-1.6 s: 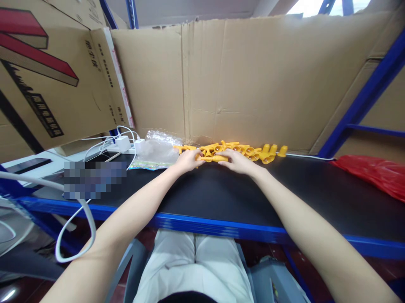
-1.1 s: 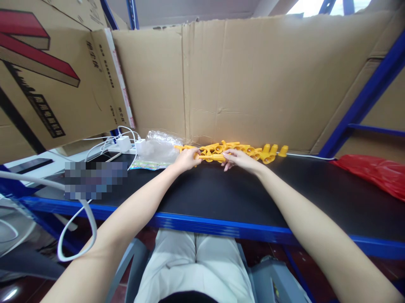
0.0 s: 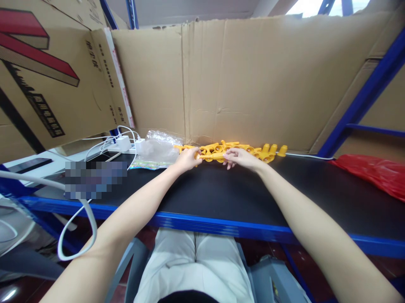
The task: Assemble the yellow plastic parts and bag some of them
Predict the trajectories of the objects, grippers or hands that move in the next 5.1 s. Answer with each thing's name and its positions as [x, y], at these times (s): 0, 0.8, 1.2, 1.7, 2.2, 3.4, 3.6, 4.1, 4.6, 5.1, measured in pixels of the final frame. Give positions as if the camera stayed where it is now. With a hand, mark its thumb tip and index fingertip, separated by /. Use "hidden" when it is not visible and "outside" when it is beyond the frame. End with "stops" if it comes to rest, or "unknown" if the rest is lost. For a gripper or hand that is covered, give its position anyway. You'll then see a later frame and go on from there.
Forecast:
yellow plastic corkscrew: [215, 157] [215, 157] [215, 156] [215, 156] [215, 156] [214, 157] [214, 158] [219, 145] [228, 134] [224, 143]
left hand: [201, 159]/[201, 155] [203, 160]/[200, 155] [203, 160]/[200, 155] [204, 161]/[200, 155] [204, 160]/[201, 156] [203, 161]/[200, 157] [202, 162]/[200, 158] [205, 157]/[200, 140] [196, 163]/[192, 157] [195, 163]/[192, 159]
right hand: [222, 156]/[224, 157] [222, 159]/[222, 155] [222, 160]/[221, 152] [221, 156]/[225, 161] [221, 150]/[226, 163] [220, 164]/[217, 154] [220, 164]/[217, 156] [227, 151]/[228, 142] [231, 140]/[233, 133] [226, 146]/[232, 145]

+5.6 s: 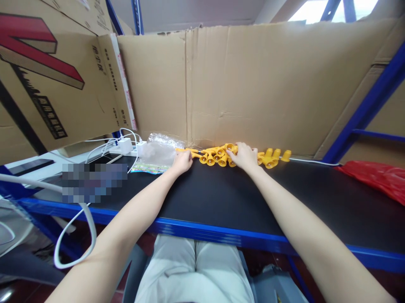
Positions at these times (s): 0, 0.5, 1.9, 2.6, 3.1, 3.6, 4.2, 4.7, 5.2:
yellow corkscrew handle with metal spiral: [182, 151] [189, 148] [202, 168] [202, 169] [203, 170] [204, 169] [205, 168] [207, 164] [200, 154]
yellow bell-shaped corkscrew body: [286, 156] [286, 156] [286, 156] [286, 156] [286, 156] [289, 158] [294, 162] [274, 134] [232, 145]
left hand: [190, 159]/[192, 159] [192, 145]/[193, 146] [202, 170]/[205, 170] [202, 171]/[206, 171] [201, 171]/[206, 171] [202, 172]/[206, 171] [201, 169]/[206, 167] [206, 167]/[206, 166] [201, 158]/[204, 156]
right hand: [229, 150]/[235, 146] [234, 151]/[235, 148] [297, 164]/[294, 161] unknown

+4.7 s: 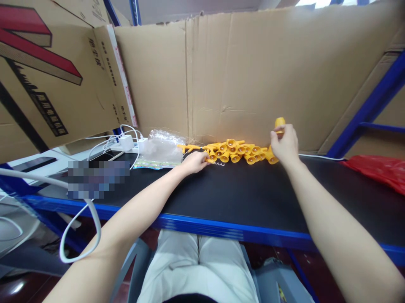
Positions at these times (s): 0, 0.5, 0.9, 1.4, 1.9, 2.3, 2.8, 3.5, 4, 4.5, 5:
yellow corkscrew handle with metal spiral: [209, 160] [202, 150] [202, 157] stops
yellow bell-shaped corkscrew body: [280, 127] [236, 139] [228, 157] [232, 159] [233, 158] [223, 160] [221, 159] stops
left hand: [208, 162]/[208, 162] [203, 154]/[206, 151] [203, 159]/[204, 157] [202, 159]/[202, 156] [202, 159]/[202, 156] [206, 160]/[205, 157] [205, 161]/[204, 157] [205, 160]/[203, 156] [206, 161]/[203, 156] stops
right hand: [272, 134]/[275, 130] [238, 147]/[235, 135] [232, 161]/[227, 154] [237, 164]/[233, 158] [238, 163]/[234, 156] [227, 163]/[224, 159] [224, 159]/[226, 162] [224, 157]/[226, 159] [225, 161]/[225, 156] [224, 160]/[224, 156] [224, 157]/[226, 161]

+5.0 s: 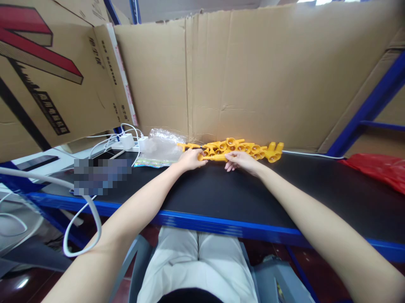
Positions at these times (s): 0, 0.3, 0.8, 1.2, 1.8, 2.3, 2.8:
yellow corkscrew handle with metal spiral: [203, 157] [204, 157] [204, 158] [205, 157] [230, 129] [219, 129] hidden
yellow bell-shaped corkscrew body: [220, 157] [221, 157] [219, 157] [220, 154] [243, 131] [224, 136] [218, 146]
left hand: [207, 162]/[203, 156] [208, 162]/[205, 157] [208, 162]/[204, 156] [210, 159]/[206, 152] [195, 158]/[192, 152] [196, 159]/[192, 156] [196, 159]/[193, 156]
right hand: [224, 155]/[226, 160] [225, 150]/[227, 162] [224, 157]/[224, 158] [227, 152]/[228, 153] [238, 135]/[248, 129] [225, 140]/[220, 133] [217, 146]/[214, 144]

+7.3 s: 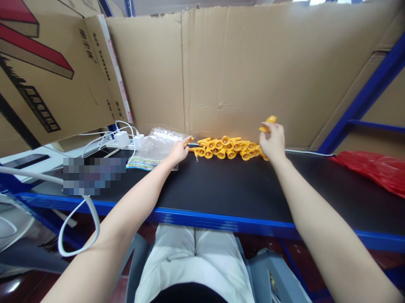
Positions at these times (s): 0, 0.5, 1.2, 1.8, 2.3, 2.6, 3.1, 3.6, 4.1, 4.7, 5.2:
yellow corkscrew handle with metal spiral: [187, 141] [187, 144] [191, 150] [192, 151] [195, 152] [202, 152] [198, 151] [200, 151] stops
yellow bell-shaped corkscrew body: [268, 125] [232, 137] [222, 156] [222, 157] [222, 155] [221, 157] [222, 155] stops
left hand: [186, 148]/[190, 138] [189, 144]/[189, 144] [192, 147]/[192, 147] [192, 147]/[192, 147] [195, 142]/[195, 146] [201, 148]/[204, 147] [201, 157]/[206, 152] [203, 153]/[206, 154] [202, 159]/[202, 154] stops
right hand: [262, 134]/[261, 123] [232, 143]/[228, 141] [223, 161]/[221, 157] [224, 162]/[221, 158] [221, 161]/[217, 157] [220, 161]/[216, 156] [221, 160]/[217, 155] [222, 160]/[218, 155] [222, 160]/[220, 154] [226, 148]/[228, 154] [227, 145]/[227, 160]

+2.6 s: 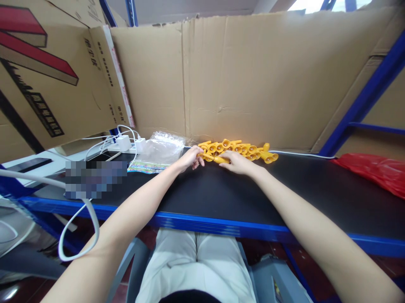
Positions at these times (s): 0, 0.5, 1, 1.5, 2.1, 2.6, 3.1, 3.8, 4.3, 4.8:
left hand: [201, 152]/[204, 150] [202, 160]/[206, 155] [204, 156]/[206, 157] [203, 162]/[203, 157] stops
right hand: [220, 165]/[216, 160] [222, 163]/[218, 159] [223, 163]/[218, 158] [222, 163]/[221, 157] [227, 151]/[228, 157] [227, 148]/[228, 163] [225, 154]/[227, 163] [228, 159]/[226, 155] [227, 156]/[227, 160] [225, 159]/[224, 157]

